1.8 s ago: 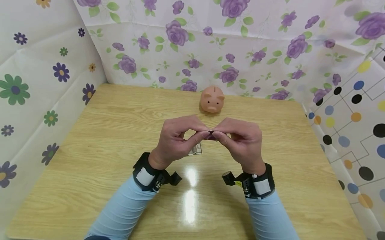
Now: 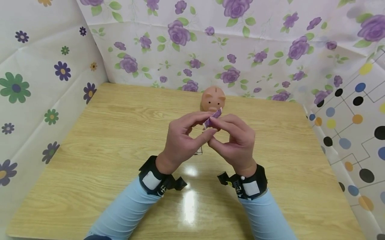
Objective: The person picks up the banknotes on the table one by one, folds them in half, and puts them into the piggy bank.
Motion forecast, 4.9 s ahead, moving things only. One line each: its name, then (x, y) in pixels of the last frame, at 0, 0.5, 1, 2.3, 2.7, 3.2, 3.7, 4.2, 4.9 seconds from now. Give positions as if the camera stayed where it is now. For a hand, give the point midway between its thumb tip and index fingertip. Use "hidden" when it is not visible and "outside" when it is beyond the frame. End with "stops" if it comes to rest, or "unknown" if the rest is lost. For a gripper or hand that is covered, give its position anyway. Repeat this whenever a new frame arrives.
purple banknote: (212, 119) (213, 122) (213, 125) (213, 125) (214, 126) stops
right hand: (207, 126) (215, 122) (213, 126) (215, 125) (217, 126) (219, 127) (216, 127) stops

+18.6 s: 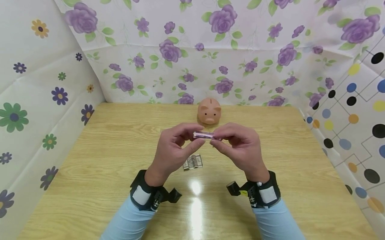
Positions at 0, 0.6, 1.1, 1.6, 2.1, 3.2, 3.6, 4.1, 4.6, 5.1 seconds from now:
purple banknote: (207, 136) (208, 140) (210, 140) (210, 139) (210, 139) (208, 137) (208, 137) (207, 136) (215, 103) (215, 94)
left hand: (201, 135) (203, 141) (204, 141) (203, 140) (203, 139) (202, 137) (202, 137) (198, 133) (200, 114) (203, 105)
right hand: (210, 140) (207, 140) (210, 140) (212, 138) (208, 139) (210, 138) (211, 138) (211, 138) (217, 104) (216, 94)

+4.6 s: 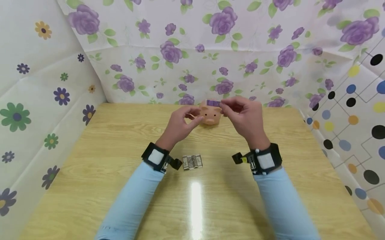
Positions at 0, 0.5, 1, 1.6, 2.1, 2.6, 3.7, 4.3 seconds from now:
purple banknote: (215, 103) (215, 95) (216, 94) (209, 101) (208, 105) (206, 105) hidden hidden
pink piggy bank: (210, 113) (210, 112) (210, 112) (206, 116) stops
left hand: (200, 115) (204, 106) (207, 108) (203, 112) (203, 113) (203, 113) (200, 113) (187, 143)
right hand: (218, 104) (216, 95) (215, 93) (209, 100) (209, 103) (205, 103) (204, 111) (193, 144)

